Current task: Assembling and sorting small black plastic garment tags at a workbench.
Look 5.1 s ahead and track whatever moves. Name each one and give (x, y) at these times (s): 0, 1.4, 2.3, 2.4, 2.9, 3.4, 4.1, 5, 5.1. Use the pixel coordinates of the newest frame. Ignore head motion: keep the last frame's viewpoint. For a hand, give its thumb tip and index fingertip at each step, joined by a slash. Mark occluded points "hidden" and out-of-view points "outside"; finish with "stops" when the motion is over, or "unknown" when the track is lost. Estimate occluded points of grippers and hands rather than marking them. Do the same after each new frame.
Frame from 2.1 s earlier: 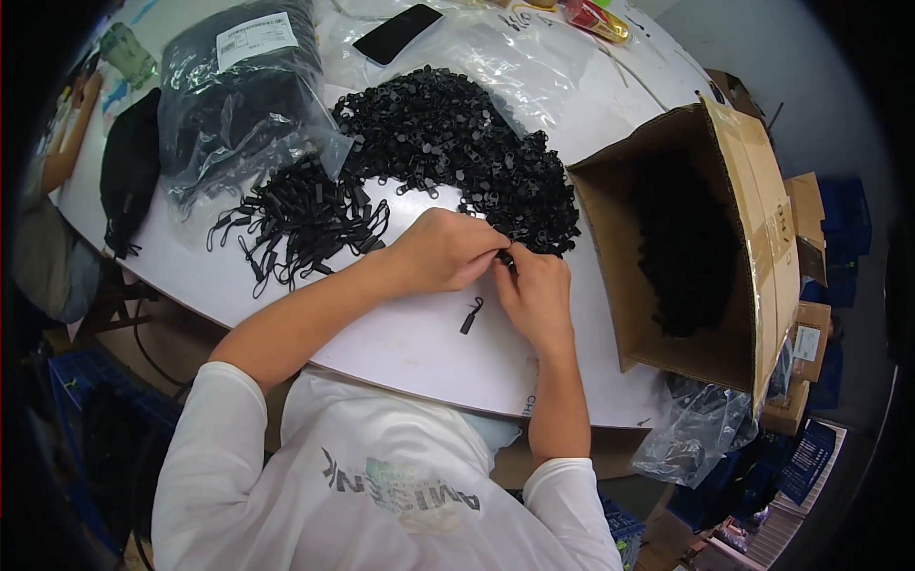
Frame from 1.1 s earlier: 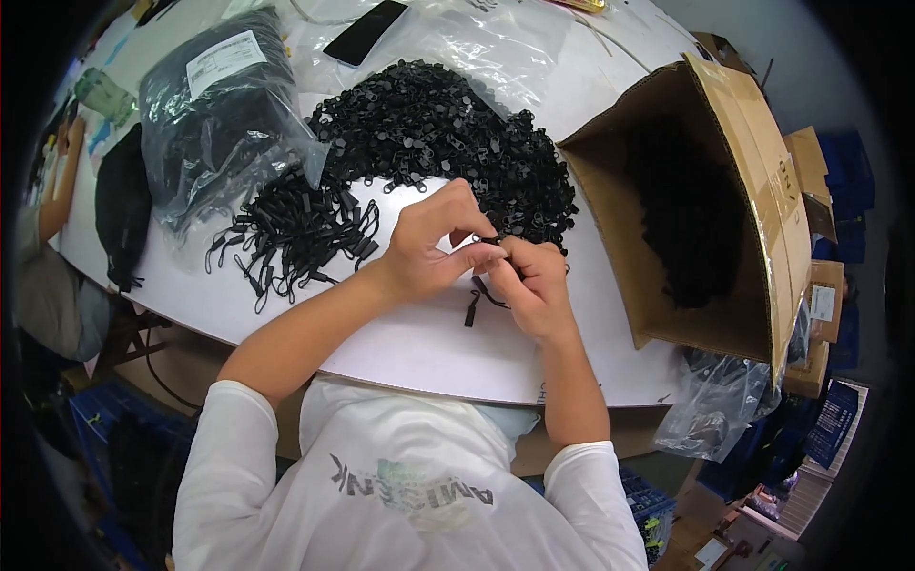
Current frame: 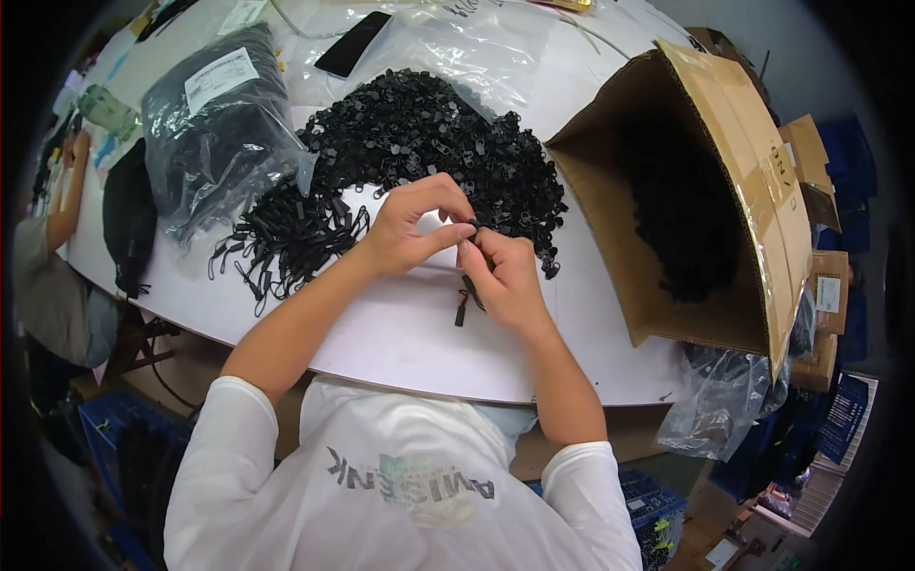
black cord zipper pull: (473, 236) (481, 245) (461, 233) (465, 237) (487, 282) hidden hidden hidden hidden
black cord zipper pull: hidden hidden hidden hidden hidden hidden hidden (516, 295) (514, 248)
left hand: (466, 232)/(467, 221) (480, 260)/(477, 248) (468, 225)/(462, 222) (468, 223)/(457, 223) (464, 256)/(443, 246) (468, 243)/(454, 219) (463, 224)/(457, 212) (451, 205)/(447, 204) (452, 201)/(446, 203)
right hand: (463, 246)/(467, 262) (464, 252)/(475, 259) (469, 234)/(460, 264) (463, 243)/(464, 270) (499, 294)/(508, 298) (589, 323)/(576, 316) (523, 321)/(514, 295) (517, 273)/(508, 282) (508, 238)/(500, 250)

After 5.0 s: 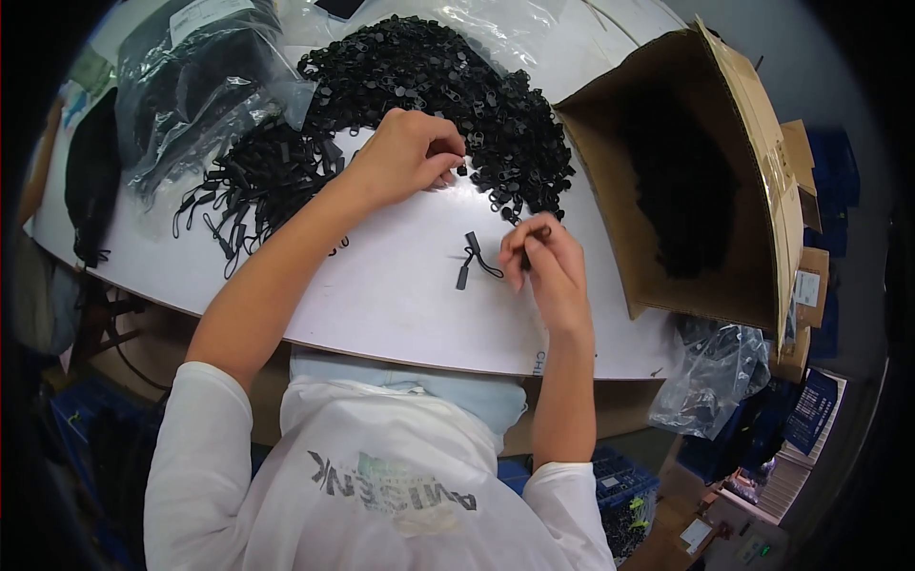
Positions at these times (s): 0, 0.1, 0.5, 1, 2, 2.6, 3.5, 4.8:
black cord zipper pull: (480, 256) (480, 256) (480, 256) (480, 256) (480, 256) (480, 256) (480, 256) (456, 256)
black cord zipper pull: (525, 258) (525, 208) hidden hidden (502, 192) (480, 194) (489, 187) hidden
left hand: (457, 158)/(453, 157) (459, 154)/(451, 156) (463, 152)/(447, 158) (467, 171)/(449, 177) (489, 164)/(494, 166) (459, 188)/(480, 175) (473, 170)/(481, 163) (418, 175)/(414, 173)
right hand: (527, 235)/(516, 245) (519, 197)/(510, 210) (485, 165)/(494, 173) (466, 183)/(472, 181) (481, 187)/(494, 179) (479, 196)/(488, 198) (475, 198)/(478, 203) (457, 268)/(470, 263)

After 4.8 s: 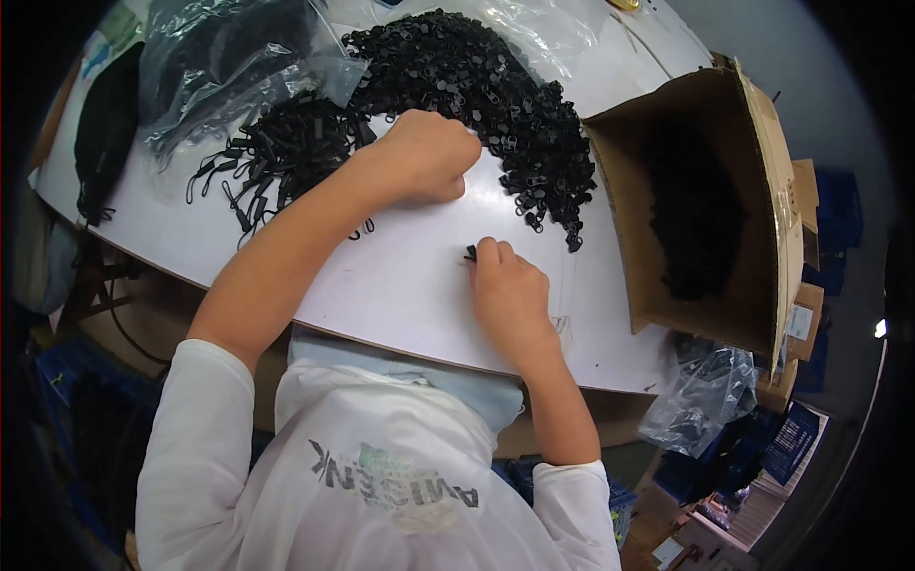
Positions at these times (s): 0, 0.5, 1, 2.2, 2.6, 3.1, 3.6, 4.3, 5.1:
black cord zipper pull: (472, 254) (525, 242) hidden hidden hidden (507, 192) (528, 198) (520, 191) hidden
left hand: (445, 171)/(441, 168) (495, 157)/(488, 151) (494, 143)/(487, 142) (501, 175)/(488, 168) (516, 185)/(500, 184) (506, 163)/(494, 170) (516, 179)/(527, 178) (502, 194)/(516, 181) (526, 189)/(517, 179)
right hand: (473, 267)/(486, 263) (548, 234)/(526, 235) (520, 180)/(513, 161) (506, 186)/(511, 178) (512, 194)/(512, 182) (502, 200)/(509, 194) (509, 200)/(516, 194) (512, 197)/(515, 196) (510, 201)/(514, 208)

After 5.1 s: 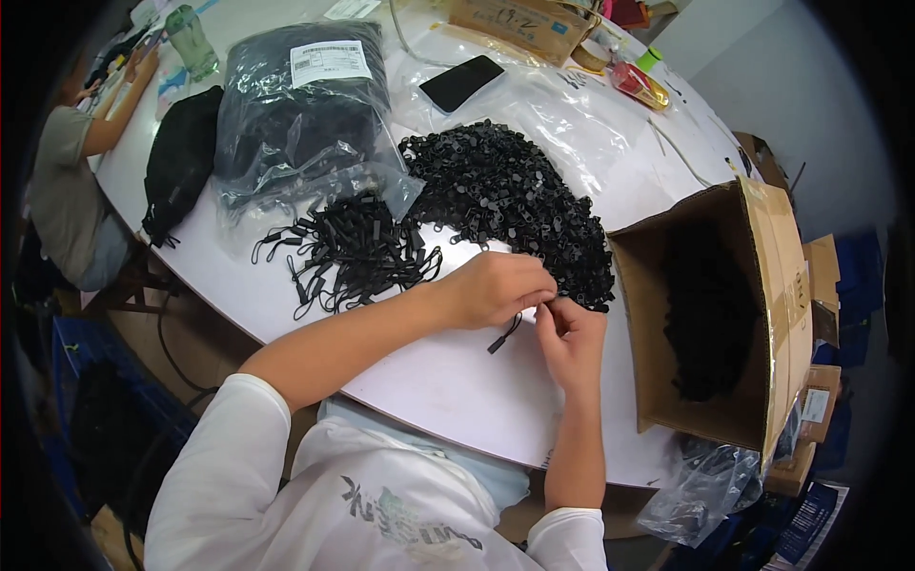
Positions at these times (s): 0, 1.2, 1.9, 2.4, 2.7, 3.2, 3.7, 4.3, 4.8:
black cord zipper pull: (503, 337) (506, 323) (521, 310) (532, 299) (540, 292) (524, 315) (534, 316) (548, 318) (549, 309)
left hand: (549, 301)/(542, 291) (515, 266)/(504, 250) (524, 274)/(527, 265) (522, 284)/(527, 274) (524, 289)/(530, 282) (510, 302)/(521, 301) (551, 289)/(524, 306) (549, 285)/(549, 286) (531, 291)/(538, 286)
right hand: (535, 309)/(539, 315) (508, 349)/(520, 343) (576, 280)/(564, 290) (560, 293)/(555, 297) (550, 301)/(545, 289) (533, 319)/(531, 312) (547, 299)/(550, 296) (535, 308)/(545, 311) (540, 303)/(546, 305)

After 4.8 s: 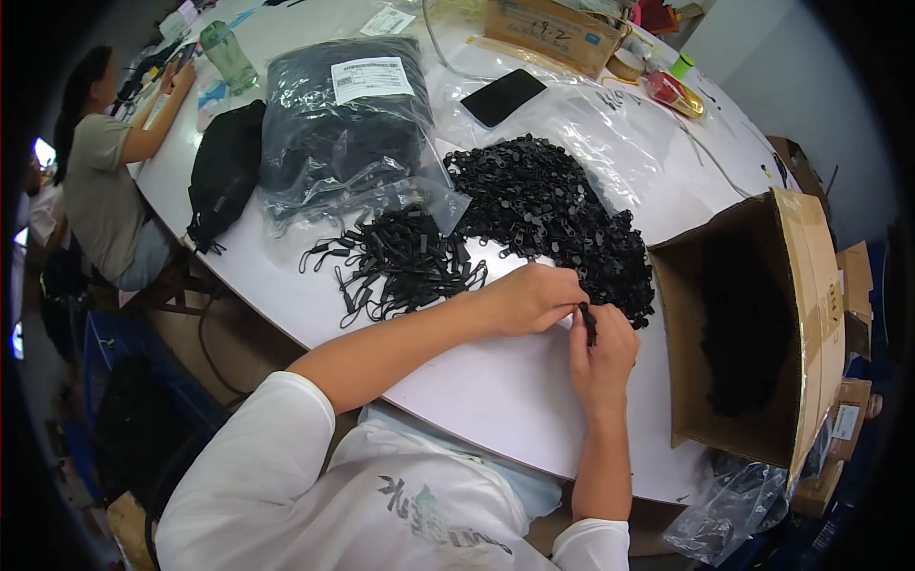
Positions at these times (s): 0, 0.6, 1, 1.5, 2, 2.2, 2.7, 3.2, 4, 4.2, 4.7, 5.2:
black cord zipper pull: (589, 324) (583, 317) (584, 317) (585, 317) (575, 309) (577, 316) hidden hidden hidden hidden hidden hidden
bunch of black cord zipper pulls: hidden hidden hidden hidden hidden hidden hidden hidden (417, 264) (441, 260) (463, 294) (530, 362)
left hand: (572, 306)/(579, 301) (570, 316)/(581, 307) (589, 320)/(590, 315) (582, 297)/(583, 288) (582, 297)/(572, 292) (583, 305)/(568, 301) (585, 341)/(566, 328) (459, 379)/(507, 229) (169, 237)/(232, 213) (139, 211)/(213, 177) (201, 163)/(261, 166) (519, 286)/(500, 280)
right hand: (581, 318)/(587, 320) (580, 322)/(586, 322) (575, 317)/(584, 326) (574, 313)/(582, 321) (570, 315)/(562, 329) (572, 320)/(577, 327) (674, 367)/(666, 367) (428, 365)/(443, 303) (401, 231)/(411, 245) (456, 203)/(446, 232) (469, 237)/(447, 253) (537, 322)/(533, 334)

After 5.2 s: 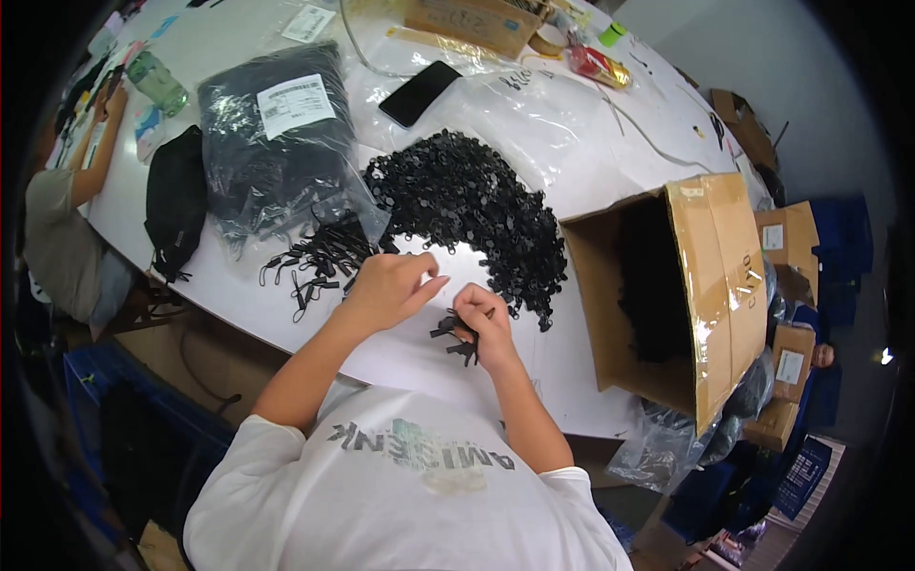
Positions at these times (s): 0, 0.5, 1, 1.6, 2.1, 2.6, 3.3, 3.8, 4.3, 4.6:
bunch of black cord zipper pulls: (457, 335) (485, 356) (492, 333) (501, 331) (492, 346) (492, 336) (485, 329) (473, 340) (480, 330) (478, 327)
left hand: (441, 276)/(425, 272) (451, 254)/(434, 243) (436, 264)/(435, 258) (457, 310)/(469, 306) (455, 329)/(460, 329) (451, 320)/(460, 319) (463, 317)/(462, 312) (461, 316)/(447, 327) (471, 307)/(476, 306) (457, 314)/(467, 302)
right hand: (459, 303)/(457, 312) (489, 332)/(479, 339) (486, 321)/(486, 322) (489, 318)/(483, 310) (478, 338)/(480, 341) (476, 327)/(473, 325) (469, 324)/(465, 316) (462, 335)/(466, 328) (463, 328)/(469, 324) (466, 321)/(470, 318)

